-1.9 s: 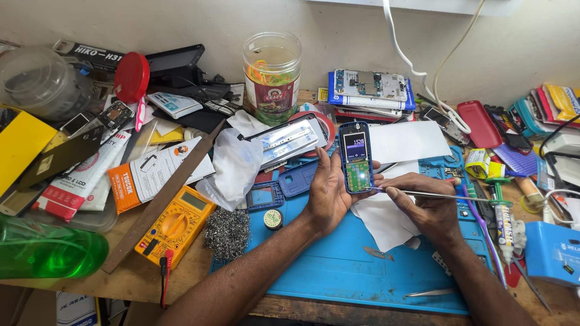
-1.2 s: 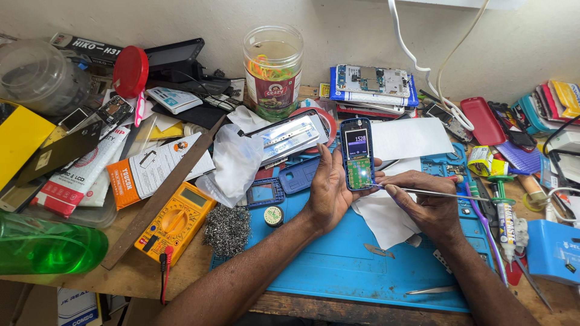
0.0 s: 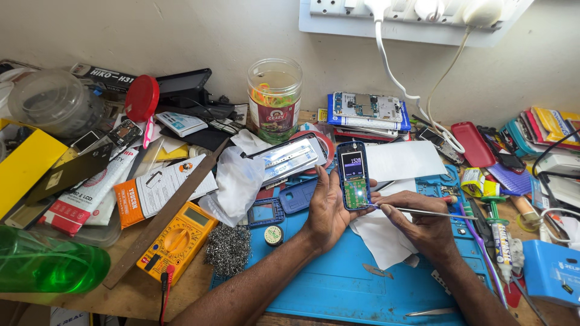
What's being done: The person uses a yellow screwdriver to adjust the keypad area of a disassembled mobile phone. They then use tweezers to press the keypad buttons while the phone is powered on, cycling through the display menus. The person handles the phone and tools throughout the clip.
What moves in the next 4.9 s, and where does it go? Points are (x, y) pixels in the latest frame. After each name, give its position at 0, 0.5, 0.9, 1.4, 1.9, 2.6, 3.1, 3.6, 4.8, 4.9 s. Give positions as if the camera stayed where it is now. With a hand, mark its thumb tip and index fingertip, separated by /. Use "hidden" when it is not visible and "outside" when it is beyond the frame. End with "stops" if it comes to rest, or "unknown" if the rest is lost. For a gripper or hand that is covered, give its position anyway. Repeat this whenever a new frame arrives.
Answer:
right hand: (385, 211)/(379, 203) (386, 211)/(380, 202) (386, 210)/(381, 201) (392, 206)/(388, 200) (390, 206)/(386, 201) (391, 206)/(387, 199) (392, 203)/(388, 197) (389, 204)/(385, 197) (391, 202)/(389, 192) (391, 202)/(389, 192)

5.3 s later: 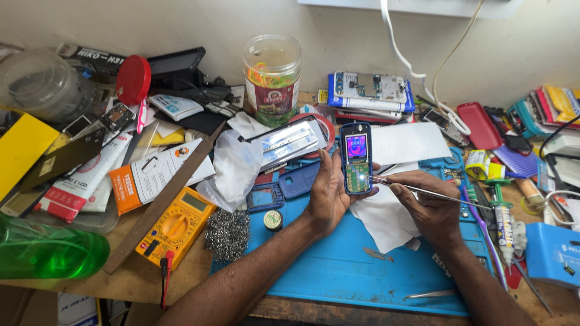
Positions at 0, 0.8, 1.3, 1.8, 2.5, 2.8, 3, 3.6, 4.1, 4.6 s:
long steel tweezers: (431, 194) (427, 205) (426, 204) stops
right hand: (393, 188)/(390, 178) (385, 199)/(382, 189) stops

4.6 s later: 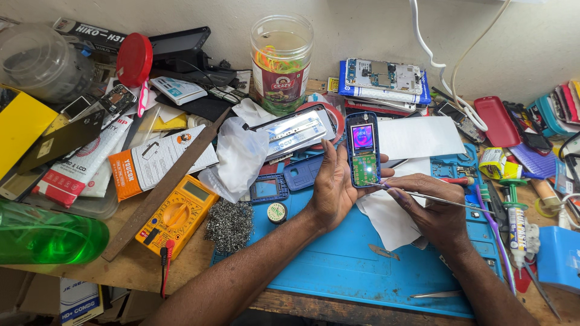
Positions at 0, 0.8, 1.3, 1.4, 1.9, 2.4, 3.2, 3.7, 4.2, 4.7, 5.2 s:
blue keypad phone with exposed circuit board: (363, 149) (361, 148) (352, 150) (358, 153) (399, 210) (385, 246) (377, 262) (373, 268) (350, 228) (347, 255) (359, 258)
long steel tweezers: (434, 198) (456, 226) stops
black phone battery: hidden hidden hidden hidden hidden hidden hidden (370, 281) (451, 241) (456, 236) (456, 236)
left hand: (323, 143)/(365, 139) (317, 141)/(362, 135) (322, 136)/(354, 131) (336, 142)/(359, 134) (384, 214)/(396, 190) (374, 230)/(407, 219) (365, 237)/(390, 249) (363, 247)/(389, 246) (337, 216)/(341, 202) (318, 283)/(323, 253) (261, 249)/(262, 233)
right hand: (393, 194)/(390, 183) (443, 169)/(449, 148) outside/(523, 319) outside outside (420, 281)/(436, 256) (393, 282)/(411, 250) (386, 286)/(402, 249) (428, 240)/(440, 221) (357, 276)/(366, 238) (390, 281)/(400, 243)

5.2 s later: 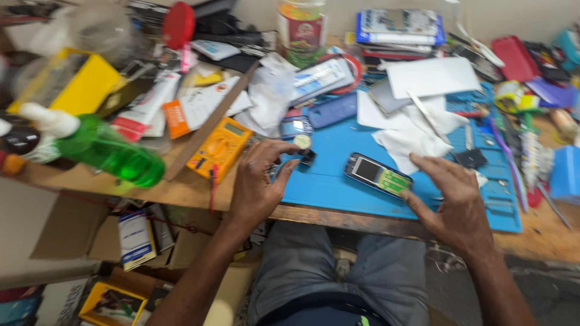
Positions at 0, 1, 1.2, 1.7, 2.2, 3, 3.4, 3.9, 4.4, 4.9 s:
blue keypad phone with exposed circuit board: (379, 176) (379, 176) (379, 176) (379, 176) (380, 177) (359, 178) (355, 174) stops
left hand: (295, 163)/(295, 148) (335, 187)/(339, 181) (338, 186)/(339, 181) (342, 202)/(346, 188) (355, 175)/(354, 171) (359, 163)/(362, 160) (353, 161)/(357, 157) (355, 163)/(357, 158) (358, 160)/(358, 156) (352, 163)/(353, 159)
right hand: (406, 196)/(415, 160) (382, 215)/(390, 194) (348, 210)/(359, 186) (359, 207)/(362, 200) (393, 207)/(413, 166) (384, 190)/(385, 153) (382, 178)/(384, 156) (371, 176)/(370, 167) (381, 178)/(382, 166) (378, 183)/(380, 159)

